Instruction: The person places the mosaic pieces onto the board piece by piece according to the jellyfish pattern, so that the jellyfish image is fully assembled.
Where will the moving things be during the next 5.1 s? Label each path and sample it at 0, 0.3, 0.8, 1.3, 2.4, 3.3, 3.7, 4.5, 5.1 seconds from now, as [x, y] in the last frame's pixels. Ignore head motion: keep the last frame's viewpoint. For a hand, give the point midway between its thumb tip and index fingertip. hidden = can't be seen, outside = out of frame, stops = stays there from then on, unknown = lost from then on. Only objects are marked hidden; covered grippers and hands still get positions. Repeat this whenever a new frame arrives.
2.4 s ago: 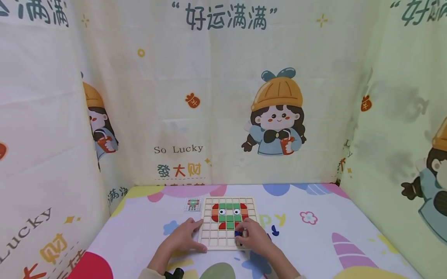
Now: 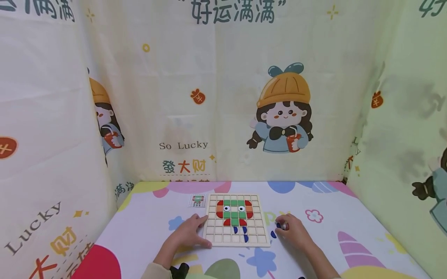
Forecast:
blue half-circle mosaic piece: [278, 226] [275, 226] [275, 226] [275, 224] [241, 233] [237, 239] stops
right hand: [277, 229] [277, 229] [275, 231] [273, 229] [238, 240] [244, 238] [263, 236] [272, 237] [277, 235]

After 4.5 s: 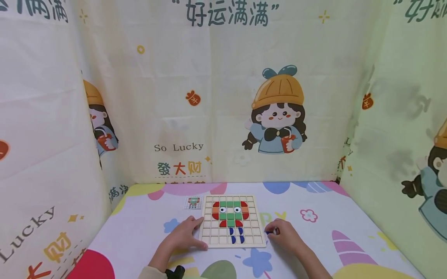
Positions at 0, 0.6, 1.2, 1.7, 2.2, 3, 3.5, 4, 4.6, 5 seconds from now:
blue half-circle mosaic piece: [268, 232] [273, 230] [264, 226] [242, 227] [228, 230] [225, 231] stops
right hand: [267, 237] [272, 235] [262, 231] [240, 231] [224, 234] [224, 232] [255, 230] [274, 234] stops

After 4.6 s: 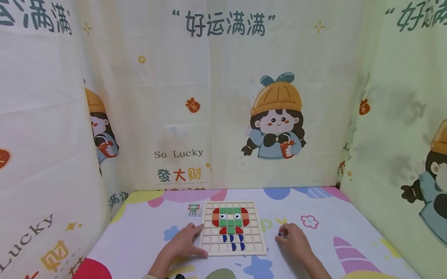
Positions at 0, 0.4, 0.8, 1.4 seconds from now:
blue half-circle mosaic piece: [281, 234] [279, 234] [265, 232] [226, 243]
right hand: [278, 240] [278, 240] [262, 237] [223, 251]

